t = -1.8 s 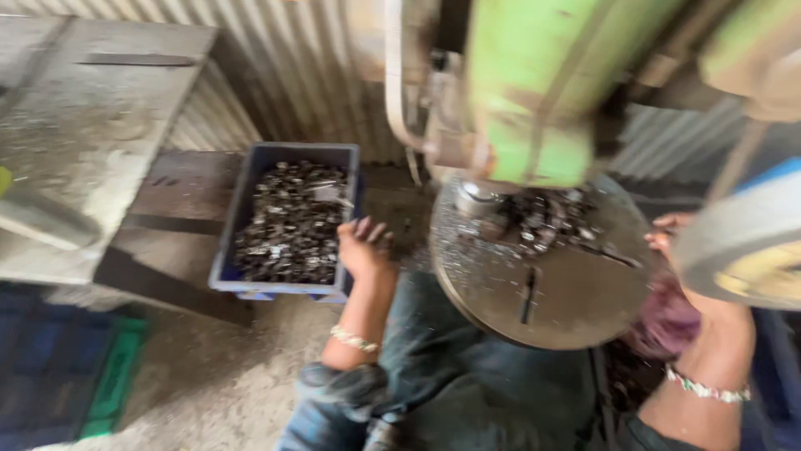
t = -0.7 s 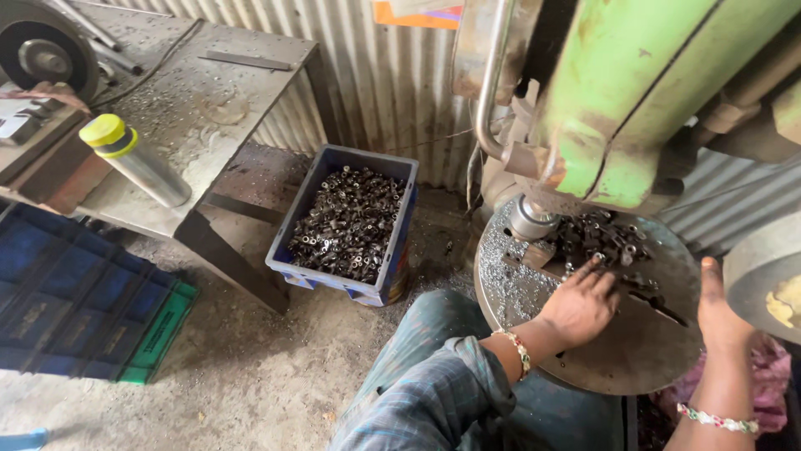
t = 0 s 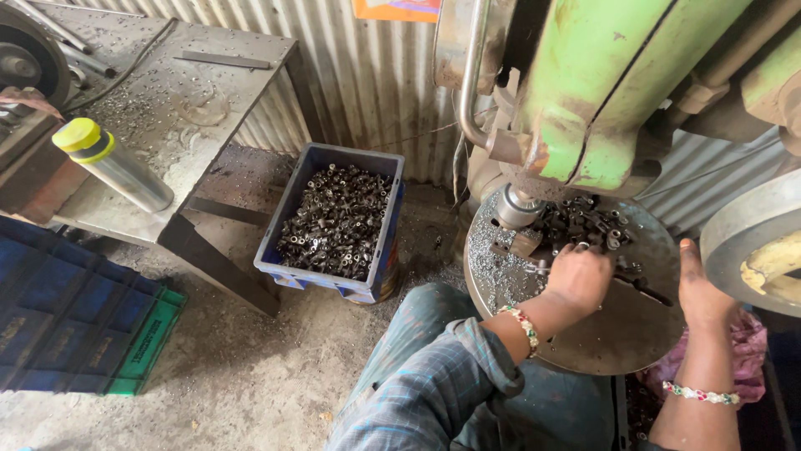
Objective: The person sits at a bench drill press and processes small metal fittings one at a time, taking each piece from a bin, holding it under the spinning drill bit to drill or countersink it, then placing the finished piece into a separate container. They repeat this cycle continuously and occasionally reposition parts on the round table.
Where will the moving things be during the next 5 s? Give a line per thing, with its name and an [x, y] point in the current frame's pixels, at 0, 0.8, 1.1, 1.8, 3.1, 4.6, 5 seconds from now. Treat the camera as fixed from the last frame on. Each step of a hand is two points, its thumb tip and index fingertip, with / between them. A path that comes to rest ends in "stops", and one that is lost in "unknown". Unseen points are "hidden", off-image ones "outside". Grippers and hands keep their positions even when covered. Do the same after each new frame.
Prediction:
drill press feed lever: hidden [776, 191] [775, 195] [742, 183] [744, 215] hidden hidden
small dark metal fittings: hidden [470, 239] [482, 230] [487, 228] [474, 236] hidden hidden
left hand: [605, 271]/[604, 266] [475, 245]/[471, 234] [485, 239]/[481, 224] [485, 226]/[489, 224] [470, 219]/[472, 233] [533, 311]/[539, 290] [533, 300]/[525, 287]
right hand: [682, 235]/[729, 232] [679, 235]/[694, 239] [680, 237]/[700, 238] [712, 168]/[710, 162] [688, 232]/[675, 227] [680, 277]/[722, 263] [689, 271]/[720, 256]

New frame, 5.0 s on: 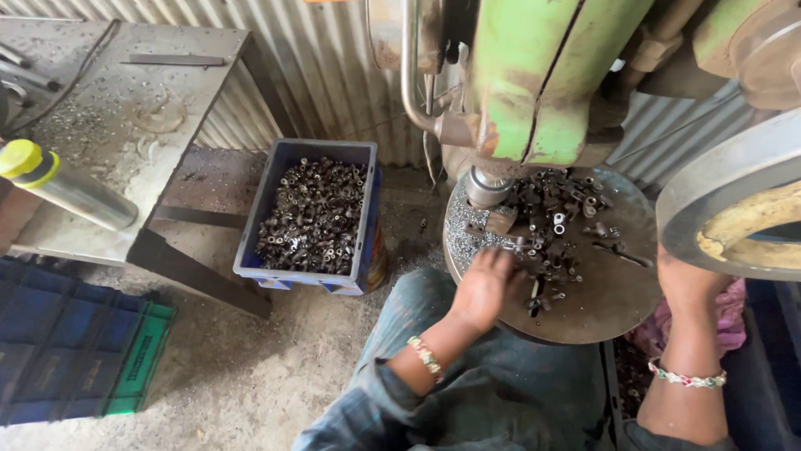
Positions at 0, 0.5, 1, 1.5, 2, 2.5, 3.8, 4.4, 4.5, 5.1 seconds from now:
drill press feed lever: hidden hidden [736, 162] [737, 163] [738, 164] [707, 181] [757, 134] [743, 156] [743, 160] [741, 165]
small dark metal fittings: hidden hidden hidden hidden hidden hidden [536, 280] [455, 216] [462, 216] [457, 205]
left hand: [516, 274]/[507, 263] [443, 210]/[439, 200] [454, 203]/[461, 202] [453, 208]/[456, 204] [440, 198]/[440, 213] [453, 205]/[456, 215] [545, 313]/[541, 284] [449, 218]/[454, 206] [452, 217]/[456, 206] [459, 212]/[463, 207]
right hand: [666, 228]/[695, 210] [657, 234]/[686, 215] [668, 220]/[694, 203] [667, 82]/[678, 83] [668, 260]/[709, 239] [671, 186]/[665, 180] [653, 221]/[673, 219] [711, 227]/[703, 203] [678, 230]/[696, 207] [666, 90]/[686, 63]

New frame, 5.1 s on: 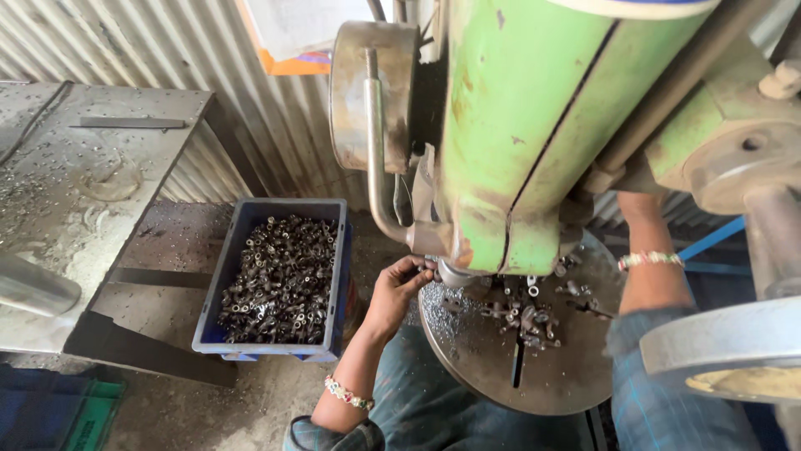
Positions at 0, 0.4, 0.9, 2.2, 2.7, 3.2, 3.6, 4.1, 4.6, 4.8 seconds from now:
drill press feed lever: [689, 221] [687, 222] [680, 236] [686, 203] [685, 203] [684, 203] [679, 245] [684, 223] [689, 203] [690, 201]
small dark metal fittings: [429, 267] [407, 273] [420, 279] hidden hidden hidden hidden hidden hidden hidden
small dark metal fittings: hidden hidden hidden hidden [463, 311] [425, 275] [432, 278] [431, 273] [427, 274] [418, 274]
left hand: [432, 274]/[435, 268] [407, 267]/[406, 274] [413, 266]/[413, 278] [473, 324]/[474, 317] [470, 320]/[463, 305] [416, 274]/[424, 264] [421, 276]/[430, 270] [429, 274]/[431, 271] [423, 274]/[421, 272] [409, 270]/[409, 271]
right hand: [614, 154]/[629, 131] [636, 279]/[634, 277] [653, 279]/[640, 274] [620, 261]/[642, 248] [619, 254]/[641, 241] [634, 264]/[643, 249] [624, 268]/[651, 261] [622, 169]/[643, 153] [631, 274]/[642, 264] [638, 310]/[659, 301]

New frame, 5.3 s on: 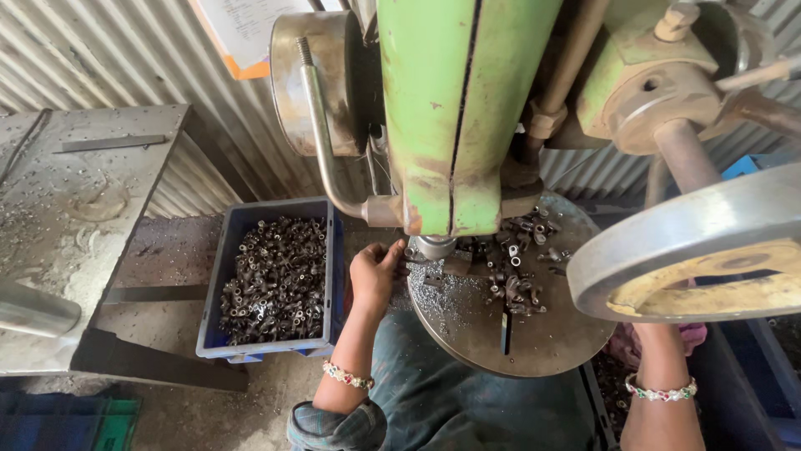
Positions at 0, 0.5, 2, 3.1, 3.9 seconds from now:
drill press feed lever: [657, 182] [658, 217] hidden [657, 181] [655, 195]
small dark metal fittings: [404, 262] [420, 280] [395, 254] hidden hidden
small dark metal fittings: hidden hidden hidden [476, 297] [421, 261]
left hand: [401, 243]/[399, 258] [414, 264]/[415, 274] [371, 246]/[384, 247] [488, 299]/[481, 290] [413, 251]/[422, 254]
right hand: [640, 257]/[638, 244] [625, 243]/[624, 240] [612, 213]/[604, 211] [605, 221]/[621, 225] [605, 221]/[619, 223]

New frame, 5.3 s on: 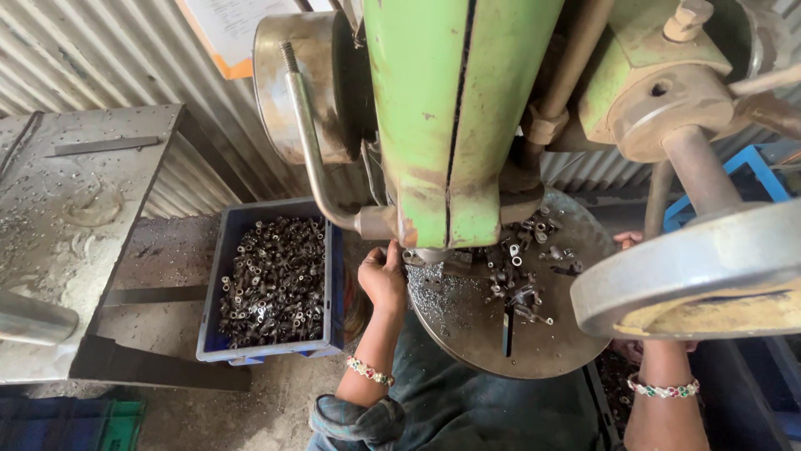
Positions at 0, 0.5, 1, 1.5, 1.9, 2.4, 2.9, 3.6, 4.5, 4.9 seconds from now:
drill press feed lever: [657, 200] [628, 185] [656, 186] [655, 145] [658, 155] [661, 167] [661, 179] [655, 166] [639, 150] [643, 147]
small dark metal fittings: hidden hidden hidden hidden hidden [403, 257] [426, 250] [411, 248] [427, 254] [426, 250]
left hand: [394, 241]/[398, 262] [412, 254]/[409, 249] [375, 236]/[390, 249] [496, 317]/[491, 305] [497, 297]/[487, 289] [393, 259]/[390, 256] [418, 252]/[418, 246] [405, 247]/[406, 245] [423, 240]/[422, 253] [417, 229]/[418, 242]
right hand: [634, 248]/[628, 243] [605, 172]/[606, 174] [603, 208]/[602, 200] [608, 216]/[621, 203] [602, 207]/[621, 199] [606, 211]/[628, 209] [611, 198]/[629, 193] [616, 185]/[608, 181] [607, 149]/[599, 148] [605, 158]/[595, 159]

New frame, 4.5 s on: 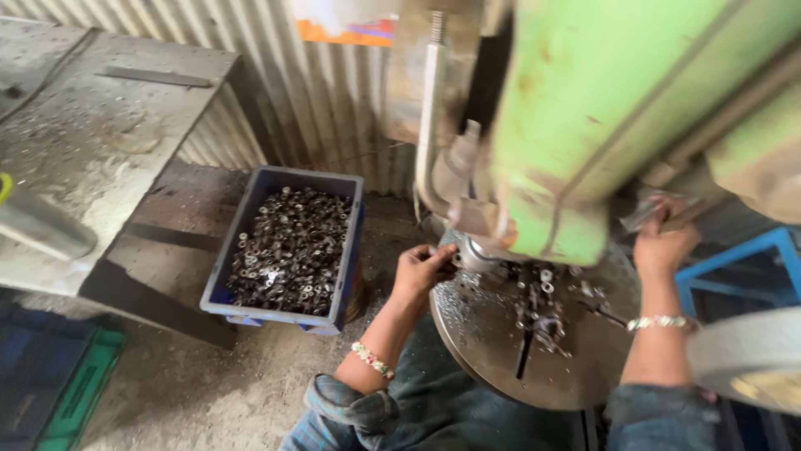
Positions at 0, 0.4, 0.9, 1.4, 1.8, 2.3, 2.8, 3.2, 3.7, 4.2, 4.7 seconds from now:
drill press feed lever: [695, 208] [698, 206] [709, 212] [720, 218] [728, 224] [721, 257] [716, 212] [700, 205] [724, 239] [713, 255] [681, 216]
small dark metal fittings: hidden hidden hidden [553, 309] [431, 268] [448, 263] [458, 263] [456, 256] [410, 236] [446, 258] [448, 264]
left hand: [453, 245]/[448, 258] [450, 234]/[447, 246] [509, 351]/[515, 336] [547, 344]/[559, 322] [431, 267]/[432, 260] [434, 261]/[434, 255] [450, 261]/[453, 257] [447, 255]/[451, 249] [406, 229]/[409, 233] [439, 247]/[428, 264] [451, 250]/[445, 266]
right hand: [661, 199]/[653, 196] [655, 208]/[644, 206] [633, 277]/[665, 251] [642, 267]/[671, 261] [646, 273]/[672, 266] [646, 278]/[677, 272] [657, 209]/[671, 202] [660, 202]/[656, 201] [662, 284]/[655, 284] [660, 282]/[656, 280] [660, 191]/[653, 190]

